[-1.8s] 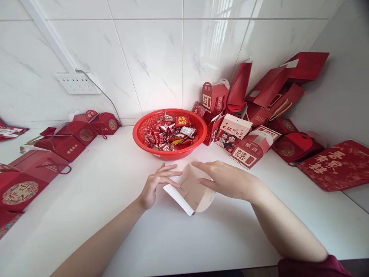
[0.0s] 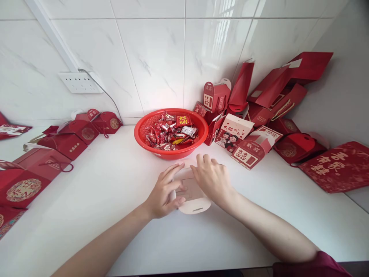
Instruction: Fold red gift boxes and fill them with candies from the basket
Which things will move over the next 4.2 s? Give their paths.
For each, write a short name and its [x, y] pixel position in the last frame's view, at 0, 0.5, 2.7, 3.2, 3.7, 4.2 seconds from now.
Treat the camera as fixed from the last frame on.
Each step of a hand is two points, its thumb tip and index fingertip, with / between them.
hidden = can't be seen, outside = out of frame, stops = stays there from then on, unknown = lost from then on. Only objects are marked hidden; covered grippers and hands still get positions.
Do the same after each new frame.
small red gift box with white interior: [191, 192] [186, 188] [182, 171] [184, 187] [191, 214] [191, 214]
left hand: [185, 198]/[186, 189] [179, 196]/[179, 164] [177, 184]/[174, 158] [172, 195]/[177, 177] outside/[269, 240] outside
right hand: [193, 167]/[198, 167] [187, 211]/[177, 163] unknown

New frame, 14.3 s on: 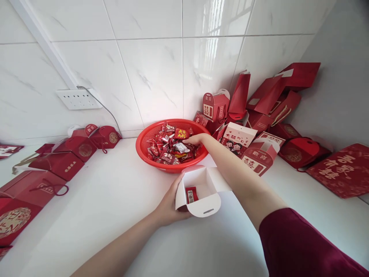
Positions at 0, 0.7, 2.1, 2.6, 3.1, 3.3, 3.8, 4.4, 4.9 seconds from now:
small red gift box with white interior: [198, 192] [199, 193] [202, 194] [204, 195] [205, 196] [206, 196] [197, 190] [203, 197] [203, 196]
red candy packet with white emblem: hidden hidden [198, 144] [212, 157] [209, 174] [203, 197] stops
right hand: [180, 142]/[185, 146] [183, 145]/[188, 148] [198, 145]/[197, 146] [217, 163]/[224, 162] [223, 171]/[223, 179] [217, 164]/[215, 168] [184, 165]/[179, 169] [184, 159]/[170, 158] [185, 163]/[175, 162]

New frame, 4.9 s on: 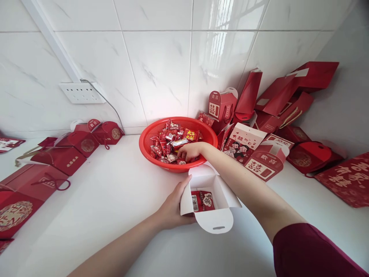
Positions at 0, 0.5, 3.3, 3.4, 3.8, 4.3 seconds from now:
small red gift box with white interior: [208, 199] [208, 199] [220, 206] stops
bright red candy with gold lettering: hidden hidden [213, 138] [215, 141] [207, 149] [202, 155]
right hand: [189, 162]/[178, 161] [180, 169]/[181, 171] [264, 152]/[253, 138] [264, 155]/[253, 139] [257, 170]/[241, 154] [243, 173]/[231, 160]

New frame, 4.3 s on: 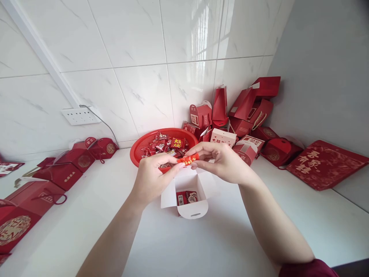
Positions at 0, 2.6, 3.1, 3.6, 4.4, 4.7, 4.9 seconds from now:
bright red candy with gold lettering: [188, 160] [190, 192] stops

